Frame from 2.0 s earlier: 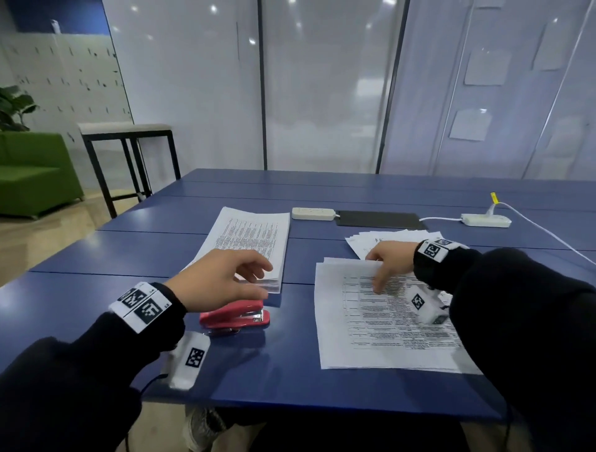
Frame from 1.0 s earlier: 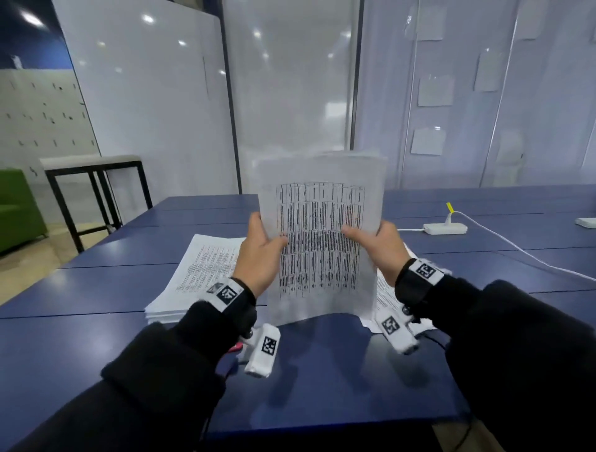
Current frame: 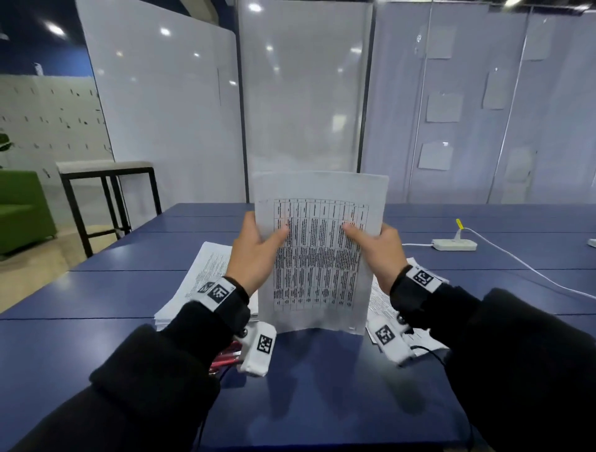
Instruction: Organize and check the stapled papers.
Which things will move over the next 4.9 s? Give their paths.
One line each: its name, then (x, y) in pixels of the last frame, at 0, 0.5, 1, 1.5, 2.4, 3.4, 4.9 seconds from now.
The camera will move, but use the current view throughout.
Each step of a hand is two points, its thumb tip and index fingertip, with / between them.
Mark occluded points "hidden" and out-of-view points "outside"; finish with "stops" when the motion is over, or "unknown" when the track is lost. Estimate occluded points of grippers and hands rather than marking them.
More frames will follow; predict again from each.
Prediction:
red stapler: (224, 360) (224, 360) (224, 360) (224, 360) (224, 360) (224, 360) (371, 281)
set of printed sheets with a table: (317, 253) (309, 258) (318, 245) (321, 254) (321, 254) (156, 254) (263, 353)
left hand: (287, 225)/(274, 213) (281, 221)/(266, 216) (283, 179)/(274, 177) (285, 207)/(283, 201) (288, 242)/(286, 235) (112, 241)/(119, 237) (242, 309)/(234, 312)
right hand: (344, 225)/(347, 221) (342, 223)/(345, 218) (353, 175)/(351, 177) (353, 205)/(351, 203) (350, 226)/(349, 226) (244, 251)/(239, 273) (377, 245)/(367, 261)

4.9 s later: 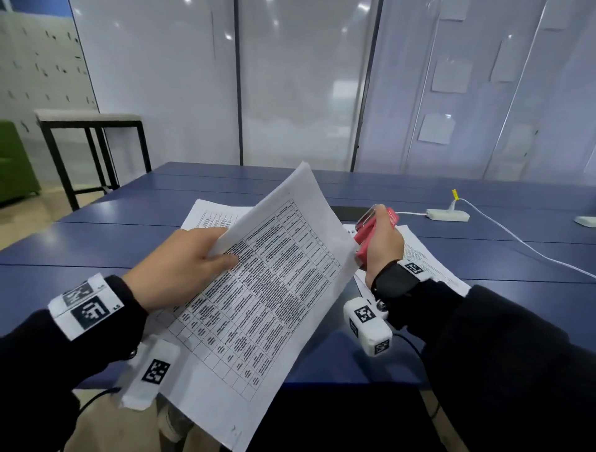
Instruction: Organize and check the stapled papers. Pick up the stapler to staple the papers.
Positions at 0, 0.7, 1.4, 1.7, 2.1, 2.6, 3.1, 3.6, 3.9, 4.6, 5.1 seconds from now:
red stapler: (370, 233) (368, 246) (359, 287) (359, 287) (359, 287) (359, 287) (359, 287) (359, 287) (359, 287) (373, 295) (300, 308)
set of printed sheets with a table: (259, 298) (257, 301) (268, 279) (259, 231) (222, 204) (211, 233) (215, 231) (214, 231) (224, 229) stops
set of printed sheets marked H.R.: (424, 261) (424, 261) (424, 261) (424, 261) (424, 261) (424, 261) (424, 261) (424, 261) (424, 261) (424, 261) (390, 262)
left hand: (238, 256)/(230, 259) (236, 256)/(230, 260) (234, 269)/(240, 264) (228, 225)/(229, 217) (180, 237)/(186, 217) (159, 257)/(165, 260) (176, 248)/(165, 256) (174, 243)/(160, 257) (215, 222)/(209, 211) (353, 297)/(362, 278) (290, 312)/(299, 297)
right hand: (376, 202)/(364, 220) (361, 221)/(359, 233) (341, 254)/(345, 249) (295, 251)/(291, 252) (257, 223)/(255, 223) (251, 262)/(253, 249) (250, 256)/(251, 257) (251, 258)/(253, 259) (284, 219)/(289, 221) (400, 278)/(419, 271) (406, 261)/(404, 259)

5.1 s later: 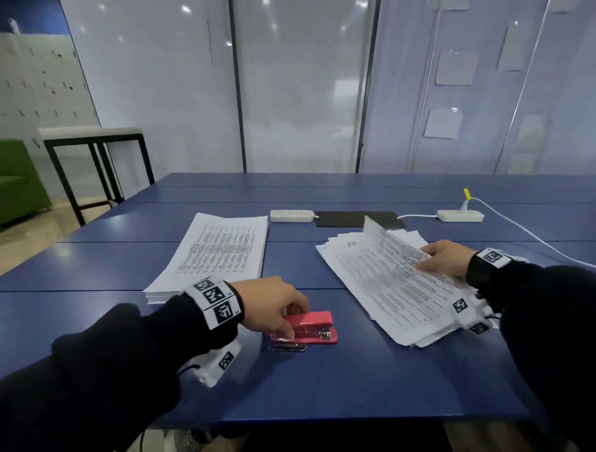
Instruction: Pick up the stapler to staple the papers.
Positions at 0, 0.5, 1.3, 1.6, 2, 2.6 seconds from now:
red stapler: (305, 329) (270, 286) (336, 283) (332, 294) (329, 292) (319, 301)
set of printed sheets marked H.R.: (400, 281) (402, 333) (390, 333) (383, 336) stops
left hand: (294, 336)/(304, 318) (260, 294)/(258, 284) (332, 294)/(325, 283) (325, 299)/(321, 290) (321, 302)/(315, 294) (308, 309)/(308, 299)
right hand: (418, 271)/(416, 268) (378, 286)/(370, 253) (369, 320)/(354, 282) (368, 323)/(351, 289) (366, 323)/(354, 279) (368, 323)/(355, 281)

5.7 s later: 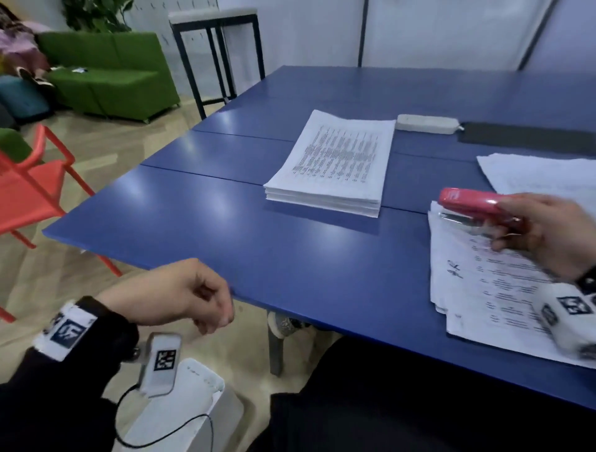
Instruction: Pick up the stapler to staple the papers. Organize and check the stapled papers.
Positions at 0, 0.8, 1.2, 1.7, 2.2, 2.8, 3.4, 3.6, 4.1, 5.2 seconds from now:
red stapler: hidden (421, 216) (381, 239) (435, 254) stops
set of printed sheets marked H.R.: (512, 284) (512, 284) (540, 277) (594, 58) (555, 126) (548, 130) (535, 137) (536, 134) (530, 140) (549, 122)

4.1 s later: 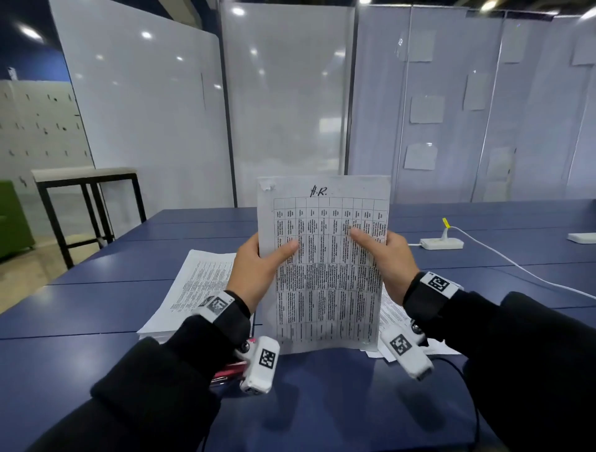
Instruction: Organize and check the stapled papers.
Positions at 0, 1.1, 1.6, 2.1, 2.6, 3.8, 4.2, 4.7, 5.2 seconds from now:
red stapler: (230, 372) (230, 372) (230, 372) (257, 319) (357, 267) (356, 283) (382, 325) (366, 318) (344, 308)
set of printed sheets marked H.R.: (323, 265) (327, 255) (147, 315) (129, 362) (259, 357) (256, 359) (260, 361) (269, 362) (259, 306)
left hand: (295, 242)/(289, 232) (295, 235)/(295, 229) (113, 270)/(113, 264) (118, 310)/(113, 305) (260, 303)/(254, 300) (254, 304)/(251, 301) (235, 313)/(241, 302) (245, 321)/(249, 309) (212, 330)/(216, 315)
right hand: (350, 230)/(349, 228) (351, 212)/(352, 219) (237, 308)/(248, 319) (259, 290)/(266, 303) (363, 229)/(358, 248) (355, 249)/(353, 263) (359, 301)/(378, 311) (316, 266)/(314, 277) (306, 231)/(310, 238)

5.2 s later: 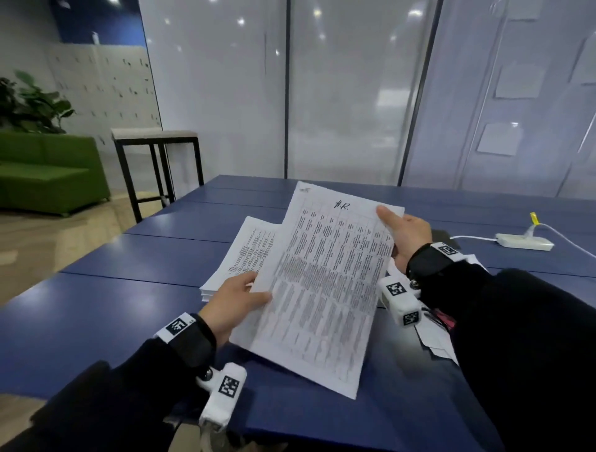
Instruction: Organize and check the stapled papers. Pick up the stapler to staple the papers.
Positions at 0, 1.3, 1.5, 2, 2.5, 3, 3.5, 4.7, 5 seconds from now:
red stapler: (444, 320) (444, 320) (444, 320) (444, 320) (469, 321) (486, 322) (402, 312) (368, 341) (402, 306)
set of printed sheets marked H.R.: (321, 282) (267, 257) (267, 258) (267, 257) (278, 257) stops
set of printed sheets with wide margin: (438, 312) (438, 312) (438, 312) (438, 312) (438, 312) (438, 312) (575, 311) (484, 387) (478, 380)
left hand: (269, 298)/(274, 284) (231, 253)/(221, 263) (232, 254)/(224, 263) (233, 255)/(226, 263) (275, 239)/(271, 231) (445, 323)/(465, 301) (348, 312)/(353, 298) (335, 347)/(331, 328) (350, 308)/(344, 298)
right hand: (375, 209)/(378, 218) (299, 274)/(301, 270) (299, 281)/(301, 276) (292, 265)/(291, 271) (364, 247)/(365, 244) (497, 322)/(531, 327) (539, 301)/(544, 301) (404, 372)/(382, 317) (416, 376)/(389, 311)

